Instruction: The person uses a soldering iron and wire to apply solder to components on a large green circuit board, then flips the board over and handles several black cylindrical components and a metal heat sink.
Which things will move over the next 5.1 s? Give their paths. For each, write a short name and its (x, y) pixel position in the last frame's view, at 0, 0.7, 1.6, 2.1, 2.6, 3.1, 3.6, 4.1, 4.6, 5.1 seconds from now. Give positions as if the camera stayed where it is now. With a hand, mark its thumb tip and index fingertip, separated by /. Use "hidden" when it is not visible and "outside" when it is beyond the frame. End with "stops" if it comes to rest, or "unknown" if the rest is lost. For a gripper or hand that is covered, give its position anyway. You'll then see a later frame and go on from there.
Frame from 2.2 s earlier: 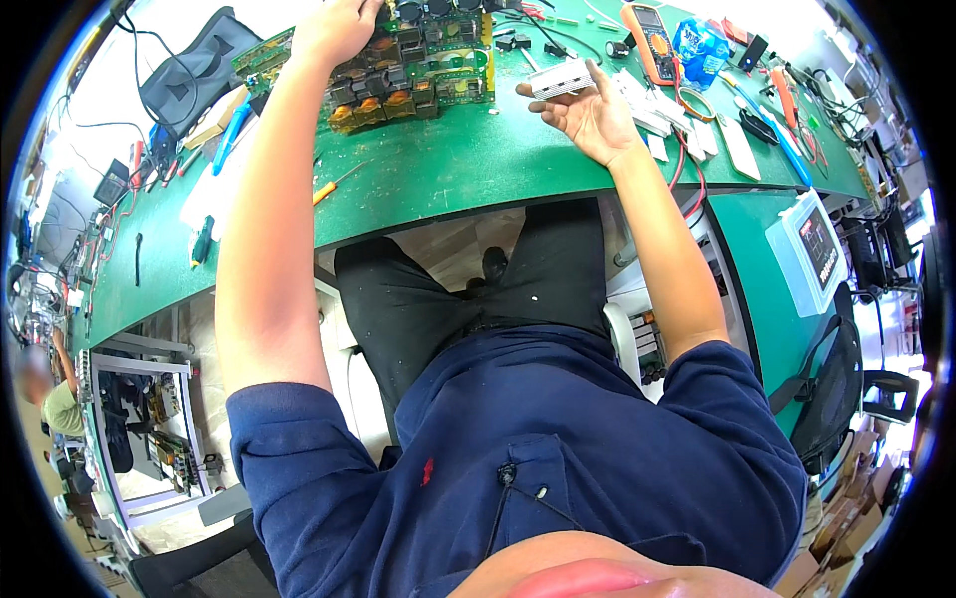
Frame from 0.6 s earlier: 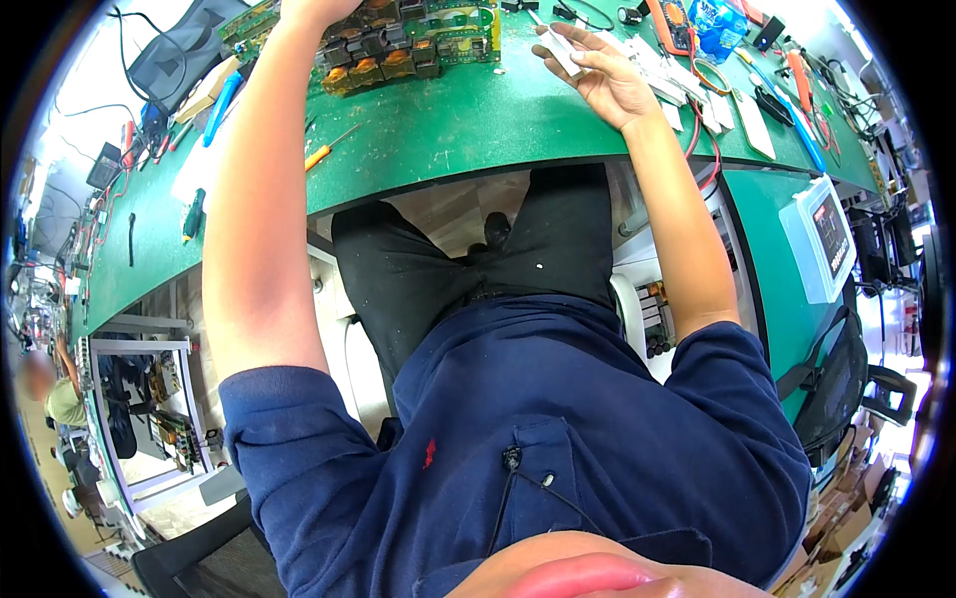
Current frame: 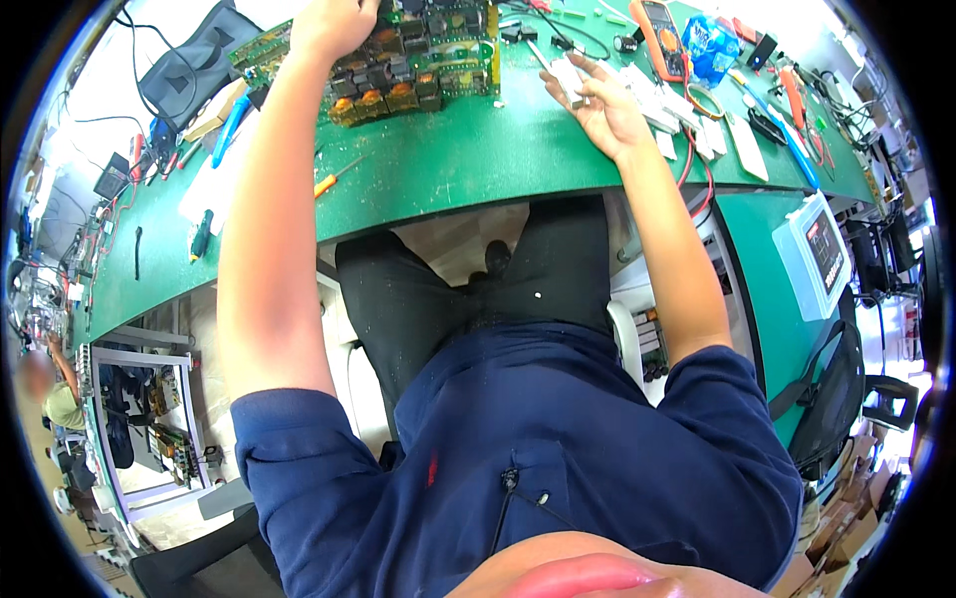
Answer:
large green circuit board: (394, 54) (387, 48) (389, 52) (385, 50) (385, 52) (387, 55) (385, 59) (383, 58) (387, 59) (375, 52)
silver metal heat sink: (569, 81) (557, 79) (577, 72) (578, 76) (572, 79) (563, 78) (552, 87) (553, 91) (560, 91) (545, 95)
left hand: outside/(359, 1) outside outside outside outside outside outside outside outside outside
right hand: (579, 85)/(566, 57) (580, 64)/(546, 67) (621, 52)/(564, 56) (614, 54)/(566, 57) (585, 71)/(561, 52) (576, 70)/(550, 56) (558, 75)/(545, 66) (550, 78)/(541, 78) (556, 75)/(551, 84) (540, 92)/(541, 71)

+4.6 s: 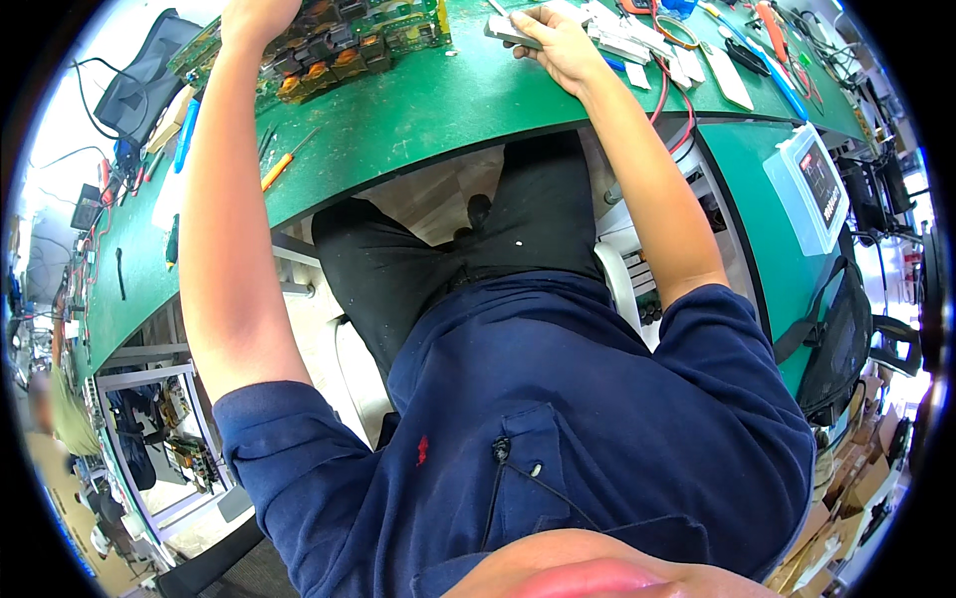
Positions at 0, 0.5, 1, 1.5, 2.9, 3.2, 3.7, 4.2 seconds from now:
silver metal heat sink: (514, 33) (498, 39) (509, 40) (508, 39) (498, 38) stops
right hand: (507, 17)/(504, 28) (491, 36)/(491, 15) (501, 34)/(500, 12) (492, 54)/(503, 29) (500, 45)/(510, 34) (500, 44)/(508, 38) (503, 44)/(508, 36) (510, 32)/(503, 16)

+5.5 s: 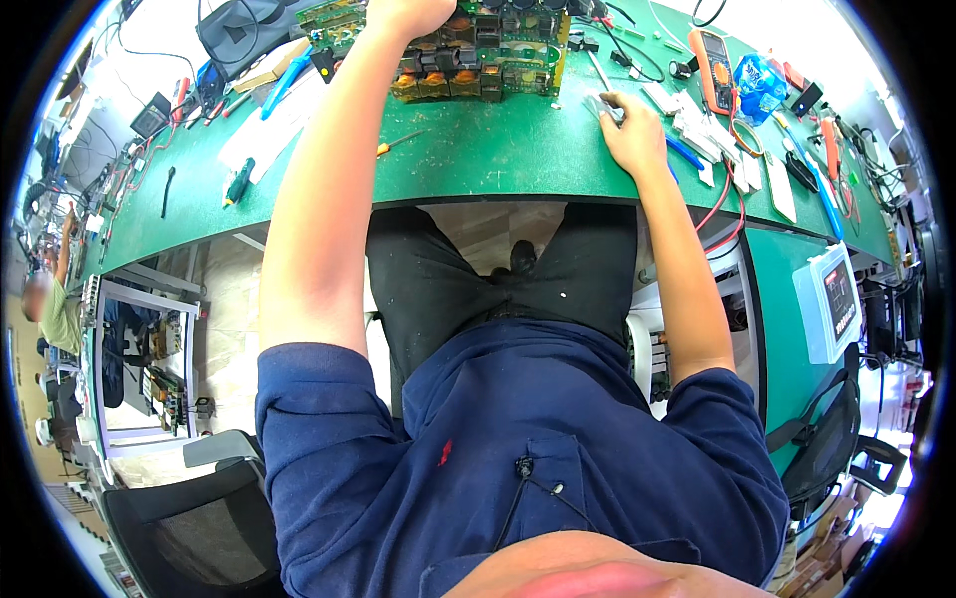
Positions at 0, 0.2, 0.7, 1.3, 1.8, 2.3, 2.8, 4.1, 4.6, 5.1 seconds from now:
right hand: (604, 112)/(604, 94) (607, 111)/(606, 93) (610, 109)/(605, 95) (613, 109)/(615, 104) (607, 105)/(619, 104) (614, 96)/(631, 110) (630, 89)/(631, 95) (646, 96)/(654, 85) (704, 124)/(714, 106) (699, 105)/(705, 103)

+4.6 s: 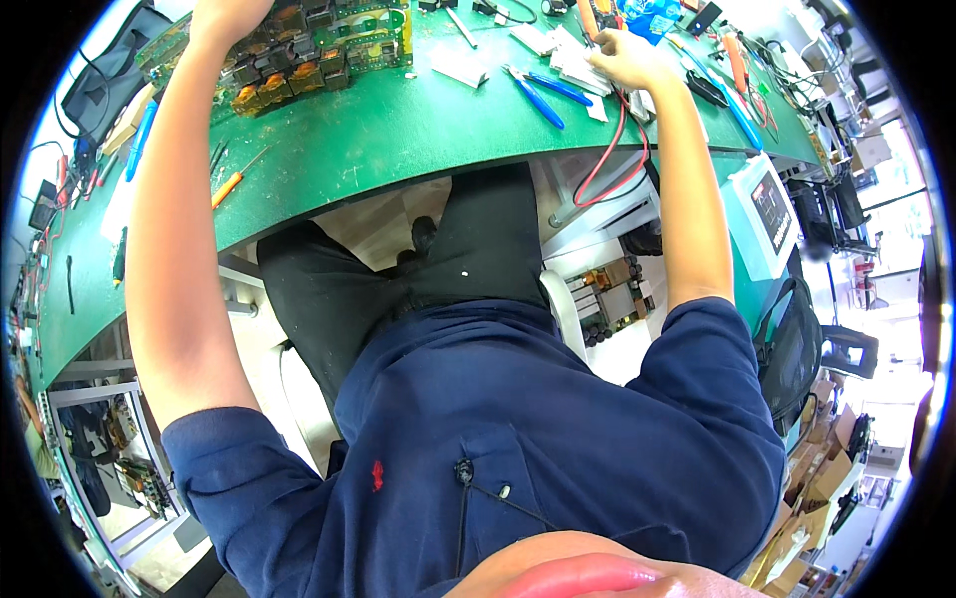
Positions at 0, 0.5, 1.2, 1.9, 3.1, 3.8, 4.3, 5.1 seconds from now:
large green circuit board: (287, 42) (288, 39) (300, 50) (294, 72) (286, 81) (284, 55) (284, 58) hidden
silver metal heat sink: hidden hidden (450, 26) (397, 70) (391, 109) (449, 103) stops
right hand: (586, 57)/(597, 37) (579, 40)/(587, 37) (482, 25)/(470, 21) (429, 91)/(433, 59) (432, 112)/(413, 78) (505, 103)/(515, 76) (559, 78)/(532, 84) (602, 73)/(583, 75)

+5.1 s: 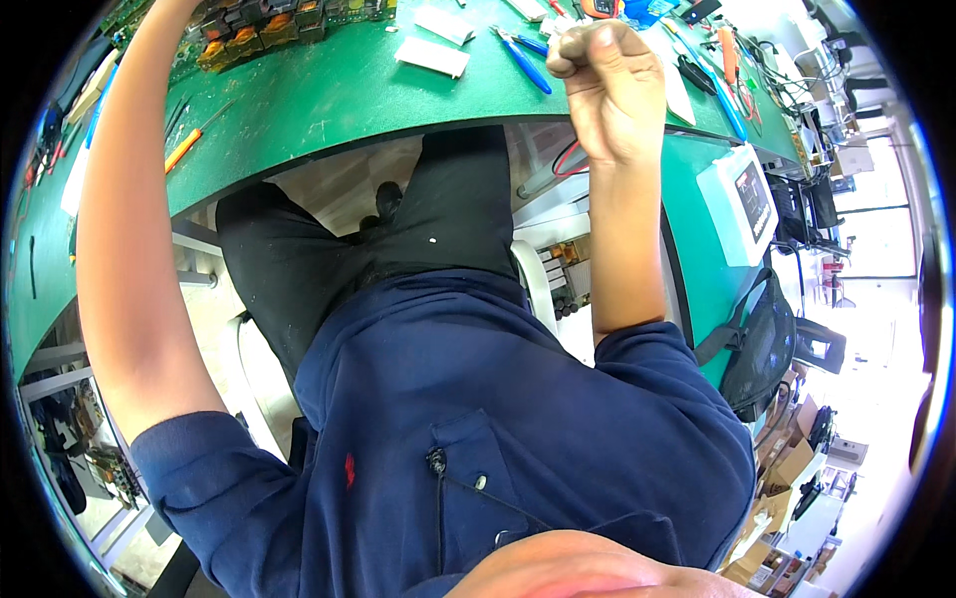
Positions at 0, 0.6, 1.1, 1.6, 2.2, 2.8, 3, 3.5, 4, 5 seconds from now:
large green circuit board: hidden hidden hidden (273, 40) (273, 35) (285, 1) outside outside outside outside
silver metal heat sink: (432, 57) (432, 57) (432, 57) (432, 57) (432, 57) (418, 71) (416, 64) (417, 10) outside outside
right hand: (607, 37)/(586, 37) (659, 34)/(626, 65) (660, 34)/(626, 64) (586, 48)/(580, 56) (482, 35)/(488, 30) (416, 59)/(441, 54) (418, 51)/(440, 49) outside outside outside

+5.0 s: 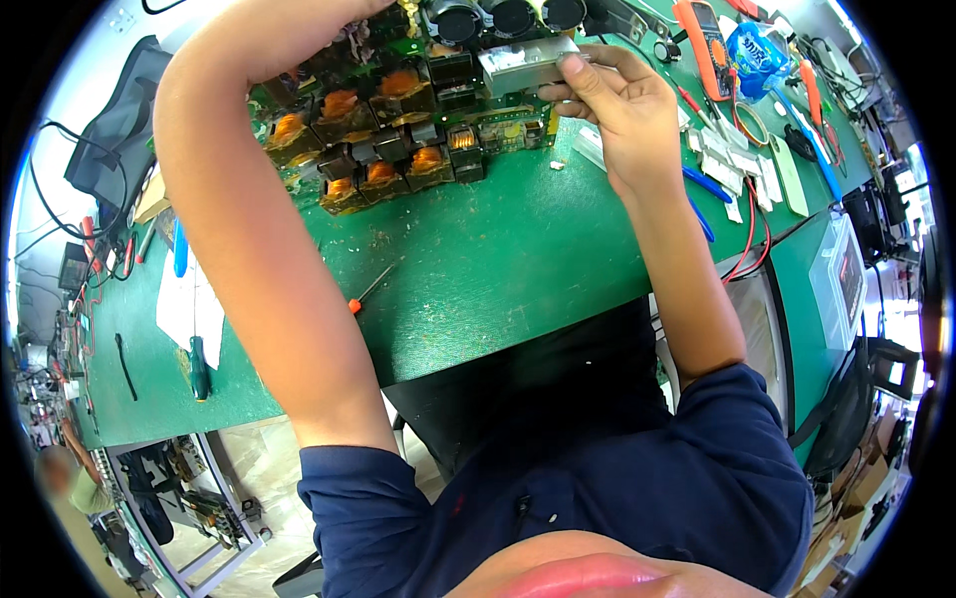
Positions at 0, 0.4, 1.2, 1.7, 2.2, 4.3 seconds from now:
large green circuit board: (381, 90) (380, 87) (386, 81) (380, 83) (381, 85) (397, 116)
left hand: outside/(343, 16) outside/(336, 24) outside outside/(343, 6) outside/(344, 7) (500, 74)/(469, 9)
right hand: (561, 61)/(565, 53) (566, 57)/(566, 45) (555, 46)/(553, 42) (549, 51)/(552, 51) (544, 51)/(553, 56) (600, 53)/(597, 38)

